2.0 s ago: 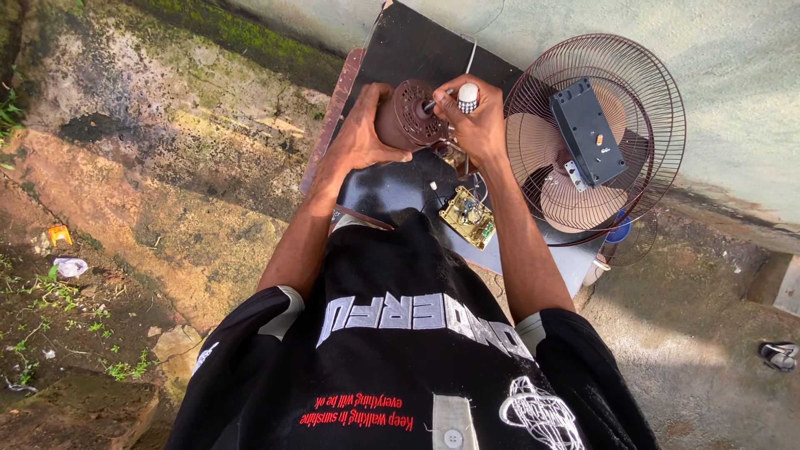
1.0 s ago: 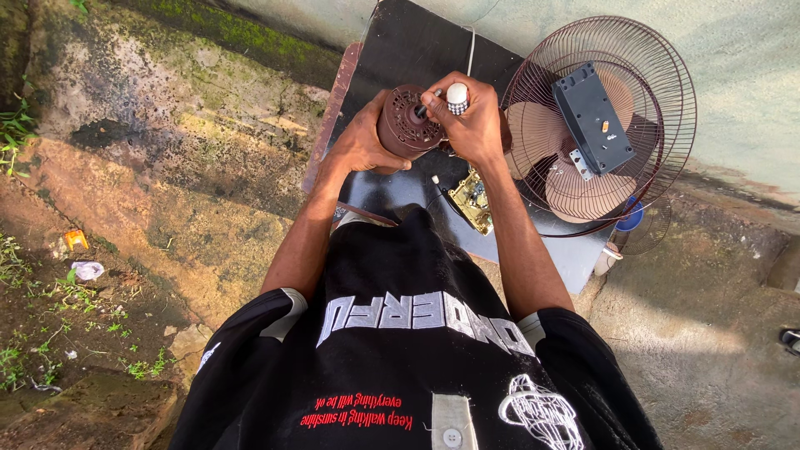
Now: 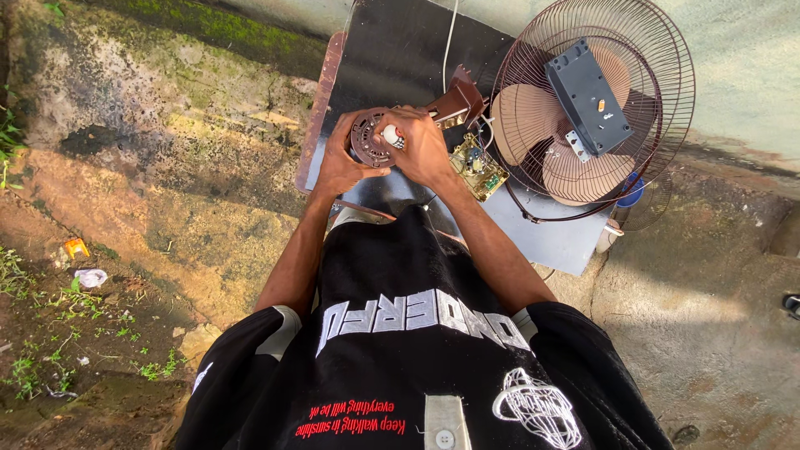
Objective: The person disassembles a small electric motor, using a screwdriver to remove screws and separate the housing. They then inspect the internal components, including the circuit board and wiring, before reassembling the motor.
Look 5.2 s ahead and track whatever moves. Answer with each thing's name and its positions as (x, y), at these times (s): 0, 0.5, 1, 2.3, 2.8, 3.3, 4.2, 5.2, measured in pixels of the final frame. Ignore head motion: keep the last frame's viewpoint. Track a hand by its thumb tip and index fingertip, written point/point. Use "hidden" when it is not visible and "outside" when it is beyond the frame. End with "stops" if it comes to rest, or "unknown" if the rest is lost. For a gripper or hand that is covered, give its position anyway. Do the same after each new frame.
brown fan motor with mounting arm: (371, 136) (376, 136) (379, 142) (390, 131) (388, 130) (392, 141) (391, 147) (389, 147)
flag-patterned screwdriver: (395, 139) (389, 138) (396, 132) (428, 165) (430, 166) (427, 182) stops
left hand: (392, 172)/(375, 115) (396, 172)/(367, 98) (388, 164)/(380, 104) (396, 162)/(379, 102) (396, 163)/(376, 104) (393, 167)/(380, 107) (384, 170)/(381, 111) (379, 171)/(380, 117)
right hand: (374, 140)/(381, 132) (373, 139)/(378, 131) (371, 132)/(379, 124) (437, 113)/(430, 120) (414, 143)/(421, 116) (408, 165)/(412, 141) (410, 172)/(408, 148) (409, 169)/(415, 153)

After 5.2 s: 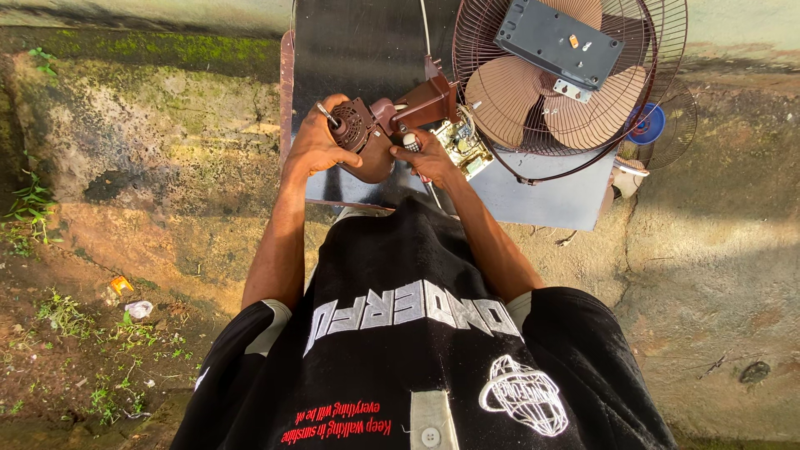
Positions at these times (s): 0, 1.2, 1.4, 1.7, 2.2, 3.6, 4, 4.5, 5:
brown fan motor with mounting arm: (365, 135) (362, 136) (360, 135) (346, 129) (325, 128) (368, 132) (369, 131) (375, 129) (369, 125)
flag-patterned screwdriver: (418, 161) (487, 118) (489, 119) (474, 130) (453, 143) (412, 184) (411, 183) (415, 182) (420, 164)
yellow circuit board: (462, 144) (460, 150) (461, 151) (450, 147) (435, 128) (451, 92) stops
left hand: (358, 162)/(348, 107) (352, 164)/(343, 108) (351, 164)/(341, 107) (339, 159)/(328, 101) (323, 158)/(301, 97) (364, 153)/(337, 109) (373, 153)/(342, 110) (386, 157)/(347, 107) (379, 154)/(350, 100)
right hand: (391, 153)/(396, 135) (478, 121)/(476, 106) (481, 120)/(481, 105) (469, 136)/(470, 117) (446, 150)/(453, 126) (394, 156)/(397, 140) (392, 158)/(395, 139) (398, 157)/(397, 140) (392, 153)/(396, 125)

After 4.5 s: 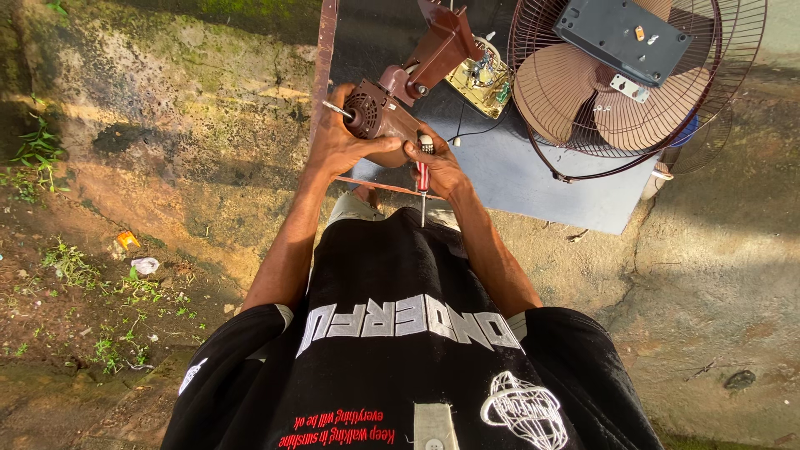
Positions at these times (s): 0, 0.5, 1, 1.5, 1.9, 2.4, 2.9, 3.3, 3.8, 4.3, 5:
brown fan motor with mounting arm: (386, 114) (381, 110) (375, 116) (376, 116) (372, 123) (377, 124) (373, 124) (371, 123) (395, 126) stops
flag-patterned screwdriver: (424, 172) (431, 155) (411, 136) (413, 132) (417, 132) (418, 134) (416, 130) (401, 138) (412, 138) stops
left hand: (396, 147)/(358, 88) (388, 143)/(361, 82) (391, 145)/(358, 88) (393, 141)/(361, 87) (392, 147)/(372, 91) (391, 144)/(373, 99) (392, 144)/(368, 98) (393, 148)/(362, 98) (389, 181)/(384, 99) (398, 171)/(390, 103) (403, 167)/(386, 99)
right hand: (408, 145)/(409, 125) (402, 142)/(409, 111) (384, 132)/(393, 113) (385, 128)/(393, 108) (396, 128)/(399, 112) (394, 121)/(398, 113) (392, 124)/(396, 111) (382, 142)/(398, 103) (367, 151)/(425, 104) (373, 148)/(430, 107) (367, 156)/(425, 100)

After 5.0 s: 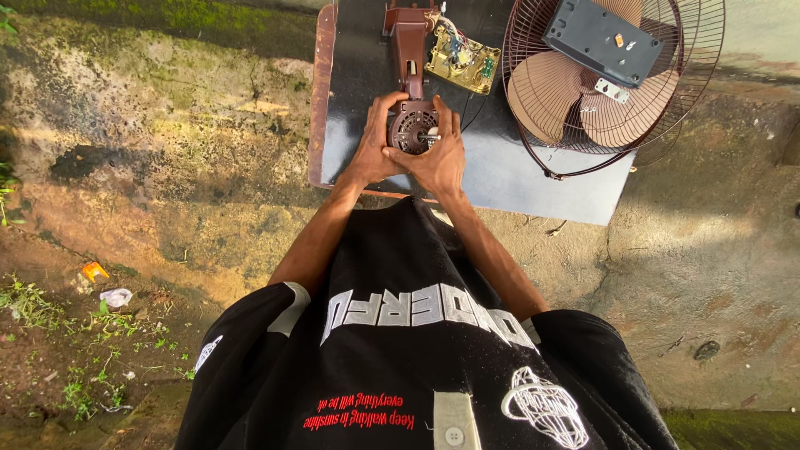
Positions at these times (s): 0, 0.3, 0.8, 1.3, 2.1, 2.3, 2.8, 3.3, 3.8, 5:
brown fan motor with mounting arm: (414, 122) (412, 124) (413, 124) (410, 129) (397, 142) (395, 141) (384, 141) (381, 146) (387, 141) (390, 134)
flag-patterned screwdriver: (434, 134) (433, 133) (434, 136) (430, 143) (433, 166) (432, 166) (425, 168) (427, 161) (427, 169) (418, 173)
left hand: (419, 165)/(403, 99) (417, 166)/(399, 98) (391, 151)/(394, 101) (401, 108)/(401, 107) (396, 126)/(396, 117) (393, 127)/(394, 118) (381, 115)/(386, 116) (397, 129)/(393, 109) (409, 162)/(377, 115) (405, 150)/(371, 123)
right hand: (386, 154)/(440, 99) (388, 151)/(437, 100) (387, 153)/(441, 105) (384, 164)/(431, 106) (409, 121)/(400, 121) (411, 119)/(401, 116) (409, 129)/(400, 118) (392, 155)/(409, 118) (403, 128)/(407, 121) (399, 118)/(394, 131)

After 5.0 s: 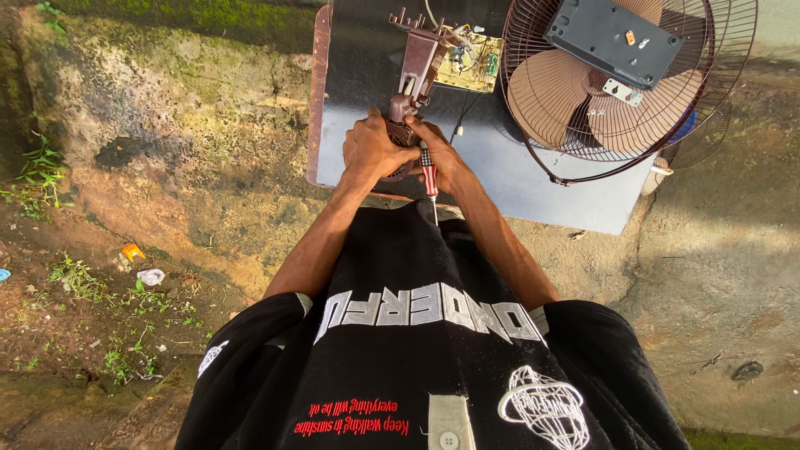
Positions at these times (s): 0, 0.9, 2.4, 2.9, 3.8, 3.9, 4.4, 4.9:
brown fan motor with mounting arm: (401, 135) (398, 135) (401, 137) (398, 139) (405, 127) (407, 124) (404, 106) (406, 107)
flag-patterned screwdriver: (429, 175) (424, 174) (436, 173) (437, 171) (439, 169) (444, 168) (432, 169) (430, 174)
left hand: (416, 151)/(382, 123) (413, 141)/(386, 127) (392, 110)/(389, 116) (391, 112)/(405, 104) (398, 118)/(398, 98) (391, 116)/(399, 95) (384, 109)/(388, 86) (397, 126)/(384, 90)
right hand: (409, 119)/(406, 132) (411, 120)/(418, 119) (418, 127)/(424, 116) (419, 124)/(412, 122) (419, 122)/(412, 128) (420, 119)/(411, 127) (410, 130)/(410, 123) (402, 138)/(405, 137)

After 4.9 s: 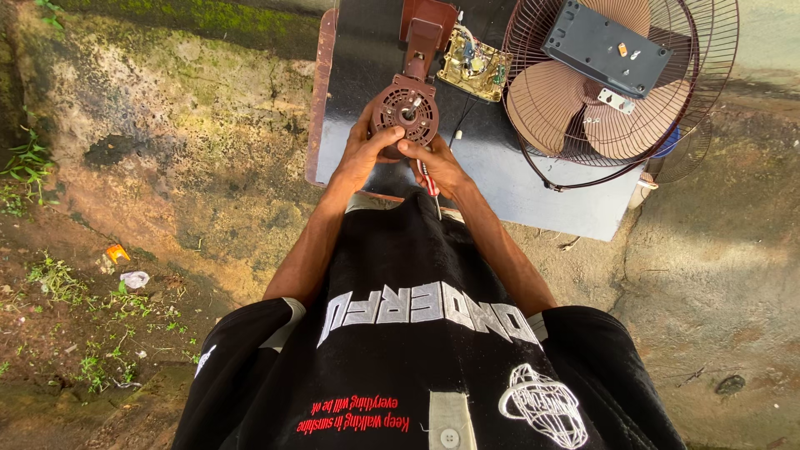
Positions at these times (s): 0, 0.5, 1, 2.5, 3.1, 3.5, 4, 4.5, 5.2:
brown fan motor with mounting arm: (406, 112) (406, 122) (403, 140) (355, 109) (357, 101) (363, 93) (370, 58) (380, 42) (365, 29)
yellow circuit board: (475, 66) (475, 66) (475, 66) (469, 56) (469, 74) (469, 98) (468, 106) (461, 114) (451, 149)
left hand: (397, 130)/(384, 95) (389, 116)/(386, 93) (389, 125)/(380, 101) (364, 116)/(361, 81) (356, 134)/(368, 89) (349, 125)/(374, 80) (349, 88)/(387, 56) (367, 51)/(404, 34) (419, 131)/(405, 132)
right hand: (401, 142)/(403, 142) (401, 152)/(409, 143) (412, 136)/(411, 141) (448, 114)/(470, 83) (469, 89)/(482, 63) (451, 135)/(475, 94) (467, 152)/(484, 99) (460, 161)/(482, 115) (433, 184)/(463, 137)

